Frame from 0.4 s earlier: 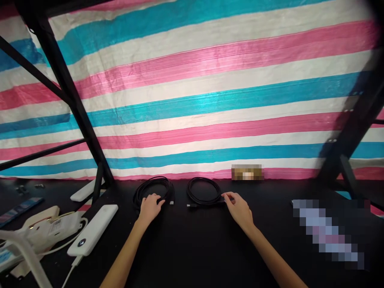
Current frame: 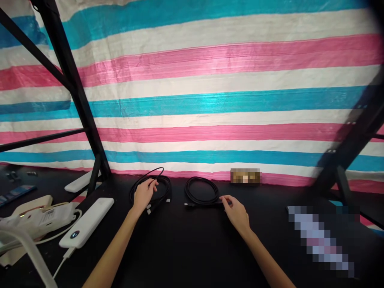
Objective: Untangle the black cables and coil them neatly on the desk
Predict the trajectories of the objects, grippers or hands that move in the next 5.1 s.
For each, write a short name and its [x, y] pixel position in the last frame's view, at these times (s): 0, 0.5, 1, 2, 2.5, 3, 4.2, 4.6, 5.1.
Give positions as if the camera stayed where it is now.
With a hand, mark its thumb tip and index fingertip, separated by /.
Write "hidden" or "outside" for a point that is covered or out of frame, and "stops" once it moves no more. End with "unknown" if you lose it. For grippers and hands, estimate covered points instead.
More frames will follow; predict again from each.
loosely looped black cable: [151, 188] [150, 189] [146, 179] [147, 189] [148, 190] [148, 188] [155, 175] [169, 165] [195, 215]
left hand: [156, 181]/[158, 186] [161, 193]/[161, 195] [153, 180]/[153, 179] [131, 182]/[131, 183] [134, 182]/[130, 180] [134, 177]/[132, 174] [148, 157]/[146, 164] [142, 148]/[144, 162] [177, 185]/[180, 192]
right hand: [223, 198]/[220, 200] [222, 199]/[220, 200] [223, 199]/[220, 200] [223, 198]/[220, 199] [221, 199]/[218, 200] [222, 198]/[219, 199] [218, 199]/[215, 201] [215, 196]/[210, 199] [212, 196]/[204, 198]

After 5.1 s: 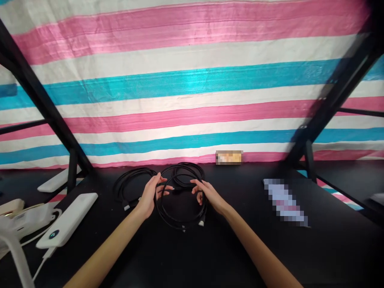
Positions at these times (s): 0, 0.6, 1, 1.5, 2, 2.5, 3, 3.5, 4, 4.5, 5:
loosely looped black cable: [181, 198] [177, 204] [175, 202] [164, 209] [158, 195] [162, 198] [172, 198] [171, 195] [175, 195] [177, 191] [178, 181]
left hand: [161, 172]/[165, 178] [161, 185]/[161, 184] [157, 183]/[156, 175] [181, 217]/[186, 213] [142, 181]/[146, 185] [166, 192]/[165, 192] [131, 174]/[138, 175] [119, 166]/[124, 170] [155, 178]/[163, 187] [181, 218]/[178, 218] [153, 181]/[158, 184]
right hand: [196, 179]/[190, 181] [194, 180]/[186, 184] [194, 183]/[194, 191] [184, 197]/[183, 198] [193, 183]/[188, 185] [186, 196]/[183, 183] [204, 176]/[194, 172] [213, 169]/[201, 169] [202, 173]/[196, 171] [208, 169]/[202, 168] [203, 173]/[198, 170]

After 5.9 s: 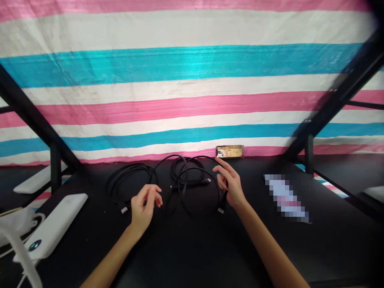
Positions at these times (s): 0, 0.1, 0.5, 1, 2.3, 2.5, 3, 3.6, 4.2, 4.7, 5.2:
loosely looped black cable: [186, 183] [186, 183] [184, 183] [190, 186] [183, 170] [182, 173] [177, 194] [189, 190] [189, 191] [184, 205] [188, 241]
left hand: [154, 188]/[158, 190] [159, 188]/[160, 187] [156, 182]/[148, 171] [159, 185]/[154, 175] [100, 170]/[109, 178] [101, 171]/[110, 180] [128, 175]/[133, 189] [166, 187]/[167, 189] [167, 192]/[157, 172] [168, 188]/[169, 182] [179, 205]/[182, 196]
right hand: [217, 167]/[215, 159] [213, 169]/[213, 158] [210, 171]/[210, 158] [213, 179]/[210, 158] [262, 155]/[249, 151] [258, 156]/[244, 150] [212, 170]/[194, 168] [199, 184]/[197, 177] [207, 180]/[198, 177] [194, 184]/[193, 172] [186, 201]/[183, 197]

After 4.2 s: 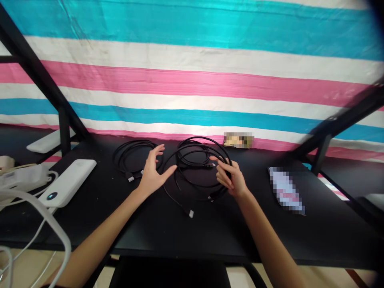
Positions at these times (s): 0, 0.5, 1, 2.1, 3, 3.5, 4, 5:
loosely looped black cable: [197, 170] [189, 182] [189, 213] [206, 159] [195, 184] [194, 185] [193, 190] [188, 198]
left hand: [174, 168]/[166, 148] [176, 165]/[176, 160] [184, 182]/[188, 174] [159, 154]/[154, 149] [171, 159]/[184, 168] [183, 172]/[188, 182] [179, 168]/[175, 183] [180, 173]/[160, 185]
right hand: [217, 162]/[208, 159] [201, 165]/[201, 154] [191, 179]/[187, 176] [228, 157]/[234, 157] [208, 166]/[219, 171] [206, 160]/[204, 168] [204, 161]/[200, 172] [197, 166]/[199, 178]

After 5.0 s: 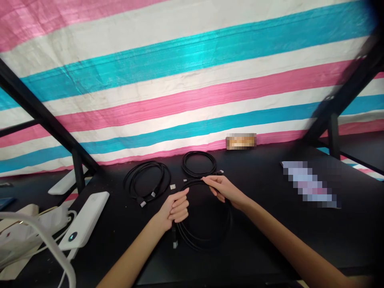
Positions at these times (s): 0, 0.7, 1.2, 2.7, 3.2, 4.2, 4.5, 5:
loosely looped black cable: [202, 214] [191, 194] [188, 188] [193, 177] [193, 178] [186, 179] [197, 187] [197, 169]
left hand: [188, 189]/[172, 206] [171, 182]/[160, 199] [171, 181]/[165, 198] [189, 192]/[190, 189] [194, 196]/[197, 192] [201, 195]/[196, 179] [210, 210]/[205, 184] [194, 192]/[193, 178]
right hand: [203, 178]/[209, 190] [201, 182]/[195, 176] [200, 182]/[207, 197] [205, 176]/[204, 176] [205, 178]/[202, 175] [198, 185]/[196, 189] [203, 179]/[202, 186] [211, 172]/[210, 180]

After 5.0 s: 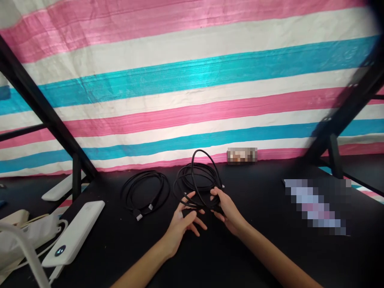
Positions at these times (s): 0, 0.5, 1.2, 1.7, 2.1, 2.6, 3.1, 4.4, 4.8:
loosely looped black cable: [197, 183] [191, 192] [189, 194] [191, 201] [189, 211] [195, 227] [192, 219] [184, 208] [188, 206]
left hand: [194, 208]/[193, 192] [168, 187]/[173, 185] [175, 192]/[174, 187] [177, 192]/[175, 191] [177, 193]/[172, 184] [179, 199]/[181, 188] [176, 190]/[177, 189] [168, 186]/[169, 187] [173, 189]/[174, 183]
right hand: [211, 186]/[211, 195] [203, 195]/[204, 204] [212, 185]/[200, 189] [203, 196]/[208, 212] [202, 202]/[206, 211] [203, 196]/[198, 186] [201, 196]/[197, 187] [198, 204]/[198, 198] [206, 194]/[207, 191]

